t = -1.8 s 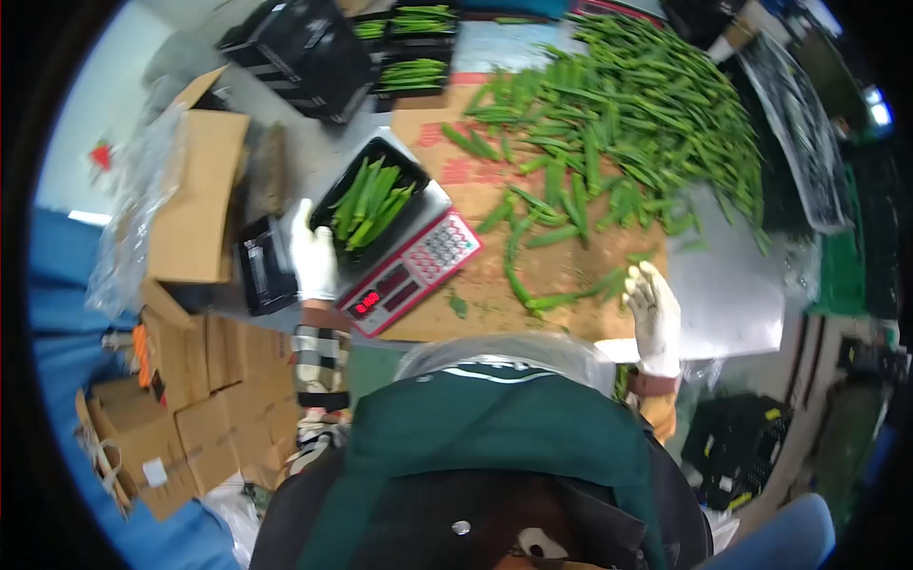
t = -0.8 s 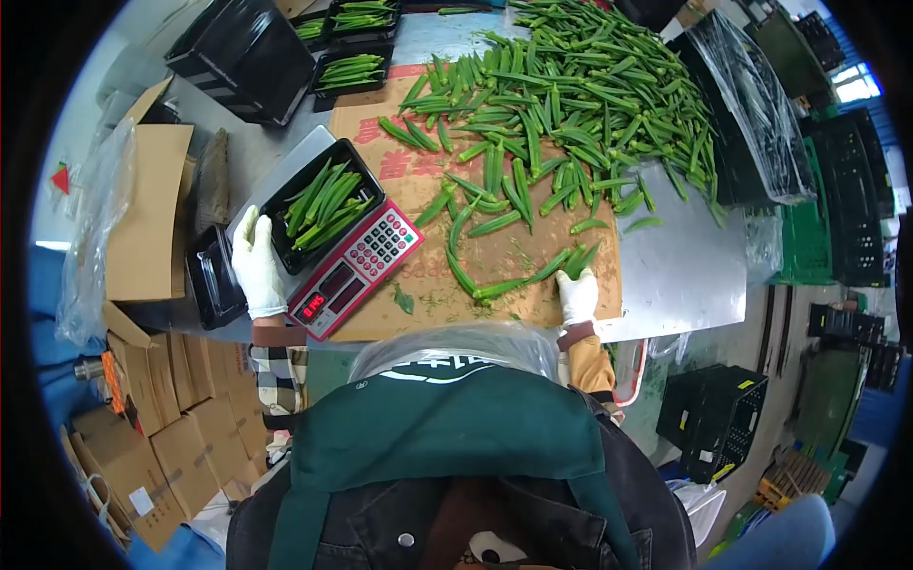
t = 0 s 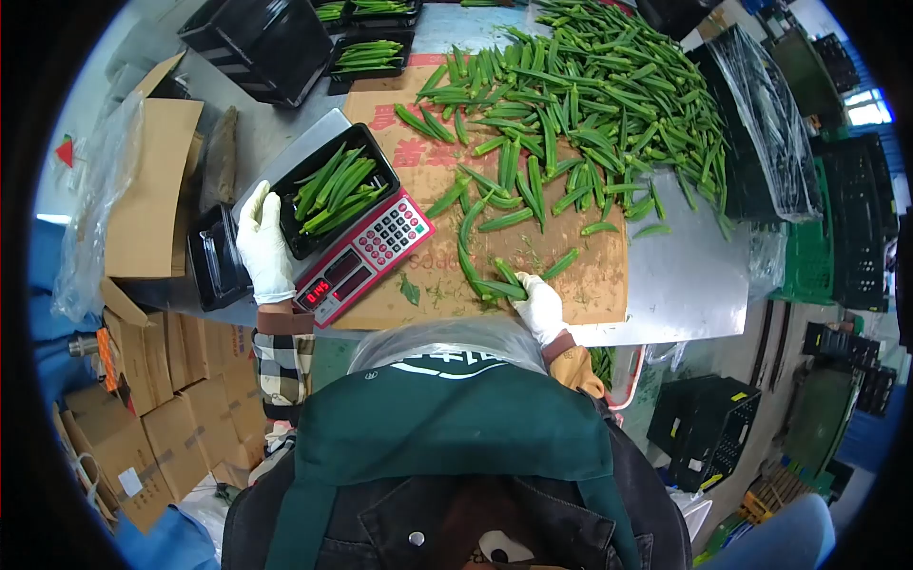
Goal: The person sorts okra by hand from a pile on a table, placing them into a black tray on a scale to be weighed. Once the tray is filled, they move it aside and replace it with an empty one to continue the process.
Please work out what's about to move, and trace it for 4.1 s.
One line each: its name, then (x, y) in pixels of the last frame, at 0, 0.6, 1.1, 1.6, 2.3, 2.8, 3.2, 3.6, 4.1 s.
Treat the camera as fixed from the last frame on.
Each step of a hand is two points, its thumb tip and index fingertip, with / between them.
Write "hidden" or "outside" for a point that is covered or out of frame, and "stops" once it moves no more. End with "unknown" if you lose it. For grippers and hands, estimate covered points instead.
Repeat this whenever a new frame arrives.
small bunch of okra pods: (505, 281) (468, 261) (314, 171) (337, 172) hidden hidden hidden hidden hidden
short okra pod: hidden hidden hidden (300, 168) (300, 168) (300, 168) (300, 168) (316, 152) (481, 285)
left hand: (272, 197)/(263, 183) (493, 281)/(501, 254) (333, 180)/(307, 150) (252, 203)/(236, 187) (378, 192)/(362, 157) (384, 166)/(377, 167) (369, 164)/(345, 166) (370, 152)/(349, 156) (487, 287)/(490, 283)
right hand: (512, 295)/(514, 272) (465, 299)/(461, 277) (484, 292)/(468, 294) (484, 293)/(473, 289) (484, 295)/(475, 285) (490, 296)/(481, 284) (488, 293)/(480, 282) (488, 298)/(481, 285) (482, 296)/(481, 268)

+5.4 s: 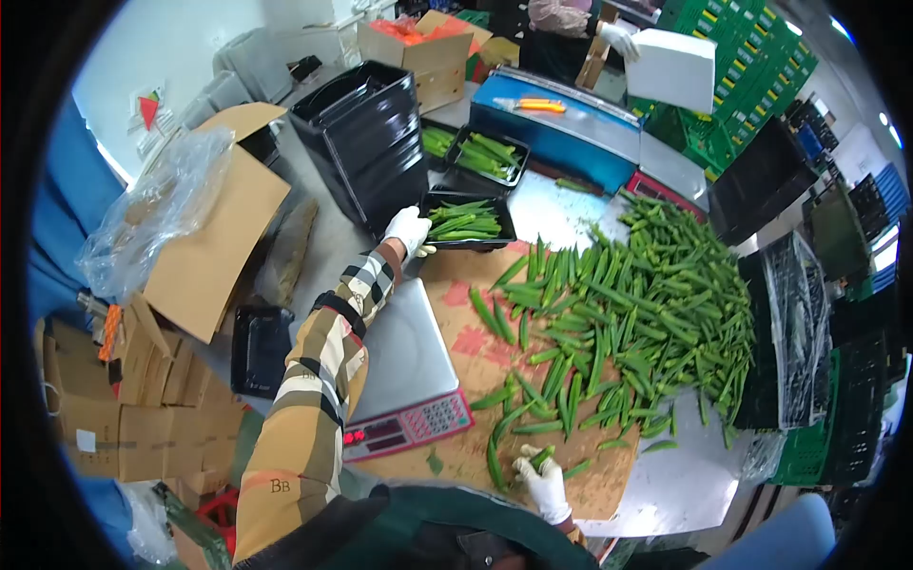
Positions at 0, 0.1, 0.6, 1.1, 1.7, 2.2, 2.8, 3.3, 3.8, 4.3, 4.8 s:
black plastic tray: (465, 222) (472, 203) (467, 212) stops
black plastic tray: (262, 351) (262, 351) (262, 351) (262, 351) (251, 332) (384, 366) (368, 358) stops
short okra pod: (541, 457) (546, 450) (548, 430) (524, 455) (559, 545) (581, 530) (605, 494) (658, 483) (679, 466) (679, 366) hidden
curved okra pod: (506, 419) (506, 419) (506, 419) (506, 419) (506, 419) (506, 419) (517, 410) (562, 453) hidden hidden hidden
green okra pod: (578, 467) (578, 467) (578, 467) (578, 467) (578, 467) (578, 467) (578, 467) (616, 475) (631, 480) hidden hidden
left hand: (428, 223)/(426, 220) (436, 202)/(434, 201) (427, 209)/(413, 187) (274, 320)/(254, 304) (252, 345)/(254, 341) (414, 425)/(418, 406) (519, 425)/(520, 406) (573, 475)/(577, 455) (502, 478)/(514, 469) (572, 291)/(561, 264) (582, 438)/(613, 401)
right hand: (519, 463)/(523, 451) (524, 458)/(529, 447) (531, 445)/(532, 436) (508, 452)/(509, 440) (517, 485)/(518, 470) (523, 491)/(521, 477) (572, 481)/(575, 481) (635, 478)/(631, 475) (645, 456)/(639, 447) (644, 358)/(654, 346) (596, 432)/(602, 409)

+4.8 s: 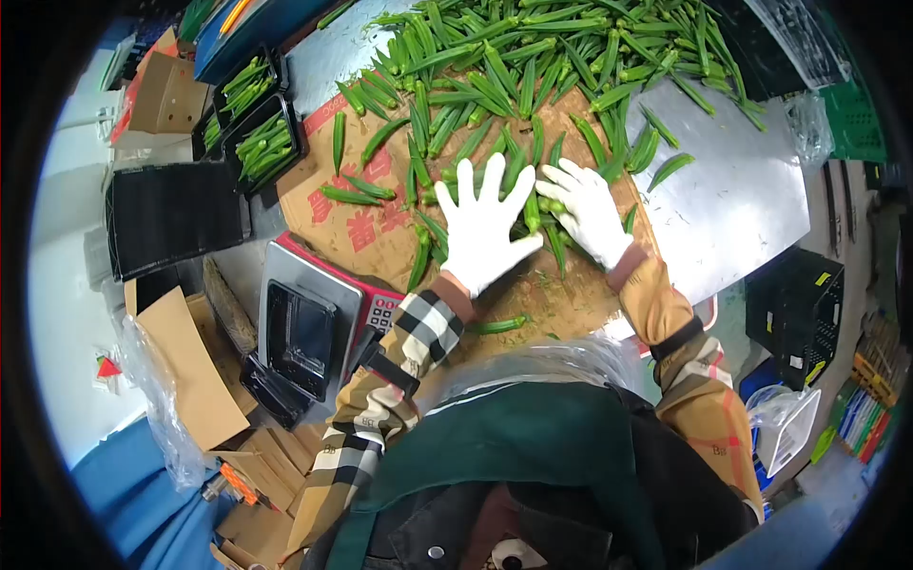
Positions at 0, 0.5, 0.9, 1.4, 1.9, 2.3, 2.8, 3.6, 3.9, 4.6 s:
long okra pod: hidden (550, 214) (541, 211) (669, 275) hidden hidden hidden hidden hidden hidden
bunch of okra pods: hidden hidden hidden hidden hidden (496, 275) (503, 265) (473, 269) (464, 304) (428, 264)
bunch of okra pods: hidden (598, 263) (574, 221) (689, 298) (680, 280) (654, 244) (621, 232) (667, 253) (653, 255) (617, 309)
left hand: (536, 238)/(530, 171) (516, 338)/(517, 311) (484, 307)/(479, 289) (496, 299)/(496, 282) (462, 288)/(466, 274) (456, 298)/(457, 287) (504, 282)/(498, 263) (488, 284)/(478, 258) (485, 304)/(483, 294) (440, 264)/(431, 251)
right hand: (560, 211)/(540, 182) (609, 268)/(604, 240) (551, 229)/(552, 211) (680, 297)/(665, 282) (665, 283)/(669, 267) (640, 254)/(644, 234) (625, 246)/(626, 224) (649, 263)/(654, 242) (661, 262)/(663, 248) (607, 306)/(598, 287)

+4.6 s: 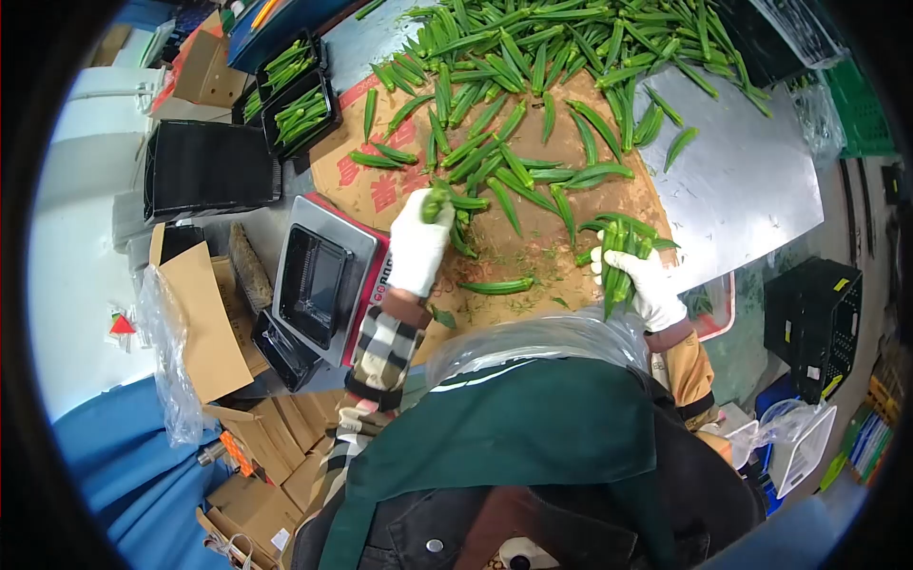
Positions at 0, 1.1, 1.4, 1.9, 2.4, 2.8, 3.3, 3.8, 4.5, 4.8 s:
bunch of okra pods: (439, 208) (376, 233) (472, 259) (447, 225) (435, 253) (473, 253) (468, 262) (484, 263) (436, 272) (401, 277)
bunch of okra pods: (621, 261) (505, 206) (515, 225) (524, 184) (525, 201) (520, 264) (536, 254) (525, 260) hidden hidden
left hand: (451, 208)/(443, 197) (404, 230)/(399, 219) (466, 255)/(467, 252) (460, 223)/(467, 199) (437, 245)/(445, 221) (480, 244)/(498, 225) (431, 232)/(480, 217) (435, 239)/(482, 219) (384, 263)/(449, 224) (348, 268)/(415, 216)
right hand: (610, 256)/(601, 240) (519, 209)/(509, 192) (516, 244)/(513, 219) (530, 204)/(535, 174) (516, 218)/(515, 198) (510, 290)/(505, 250) (529, 245)/(512, 225) (528, 237)/(511, 219) (476, 255)/(458, 223) (515, 218)/(494, 197)

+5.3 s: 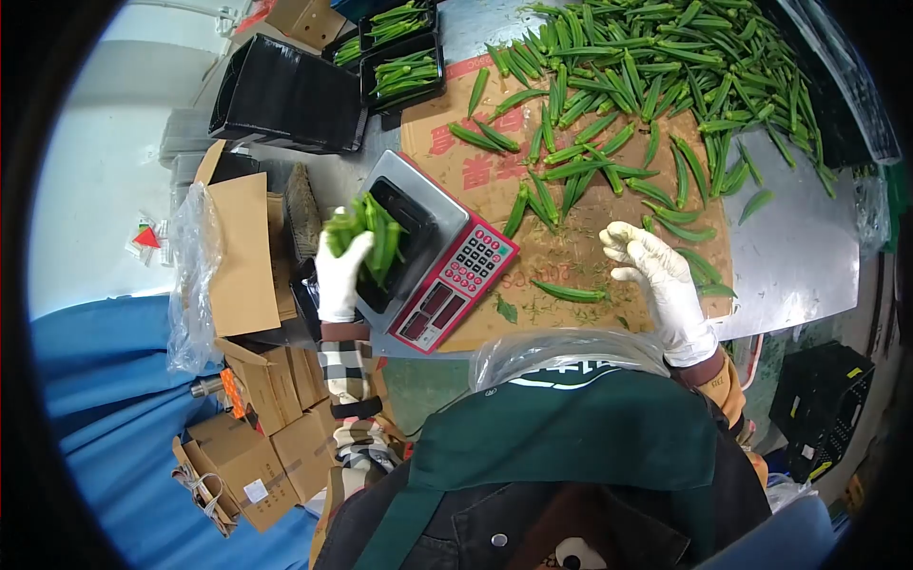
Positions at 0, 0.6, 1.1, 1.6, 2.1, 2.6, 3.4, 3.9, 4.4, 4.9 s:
bunch of okra pods: (368, 234) (387, 236) stops
green okra pod: hidden hidden hidden hidden hidden (537, 146) (547, 143) (529, 207) (376, 241) hidden
left hand: (367, 237)/(348, 212) (320, 250)/(315, 239) (340, 273)/(331, 266) (393, 234)/(367, 213) (376, 256)/(366, 240) (366, 241)/(357, 232) (573, 175)/(567, 158) (522, 215)/(543, 205) (379, 263)/(371, 242) (374, 282)/(376, 281)
right hand: (634, 248)/(615, 227) (631, 252)/(611, 238) (630, 250)/(609, 243) (631, 253)/(611, 242) (626, 250)/(607, 240) (624, 254)/(609, 243) (705, 311)/(722, 280) (663, 316)/(675, 282) (656, 315)/(665, 280) (650, 314)/(660, 282)

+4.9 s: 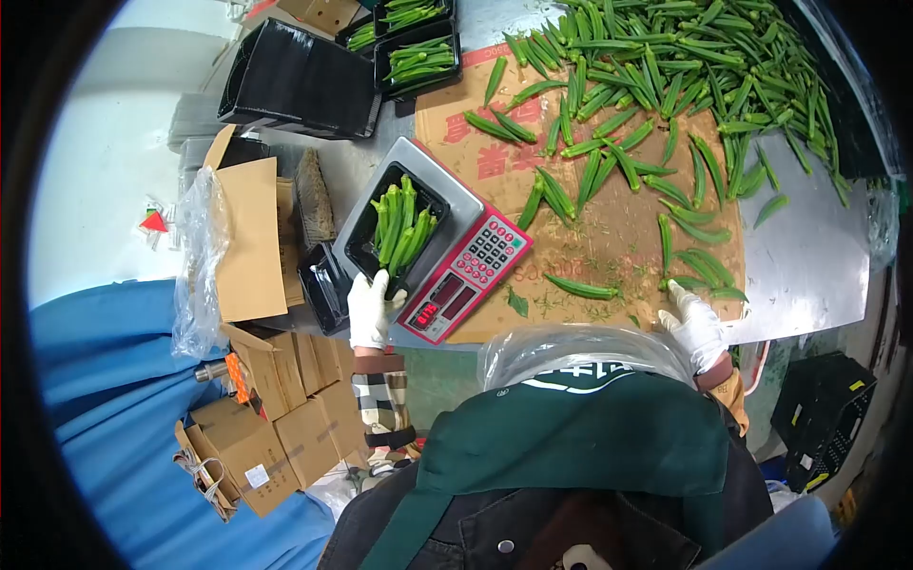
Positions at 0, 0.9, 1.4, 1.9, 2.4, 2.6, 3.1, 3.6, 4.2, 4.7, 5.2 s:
black plastic tray: (397, 229) (398, 10) (406, 5) stops
black plastic tray: (327, 288) (327, 288) (327, 288) (327, 288) (334, 287) (335, 286) (412, 227) stops
bunch of okra pods: (402, 227) (396, 11) (406, 5) stops
green okra pod: (531, 204) (531, 204) (531, 204) (531, 204) (531, 204) (531, 204) (531, 204) (531, 204) (537, 187) (678, 234) (796, 363)
left hand: (384, 271)/(386, 269) (373, 37)/(368, 37) (367, 25)/(370, 25) (291, 228)/(267, 227) (349, 292)/(353, 294) (341, 294)/(342, 291) (429, 286)/(425, 280) (471, 277)/(460, 249) (550, 212)/(536, 192) (706, 263)/(702, 236) (595, 270)/(595, 256)
right hand: (662, 315)/(673, 282) (671, 304)/(683, 279) (672, 296)/(676, 274) (671, 299)/(684, 273) (664, 303)/(680, 272) (663, 309)/(680, 277) (661, 298)/(680, 269) (674, 289)/(682, 268) (675, 291)/(683, 269) (674, 290)/(680, 271) (700, 276)/(709, 258)

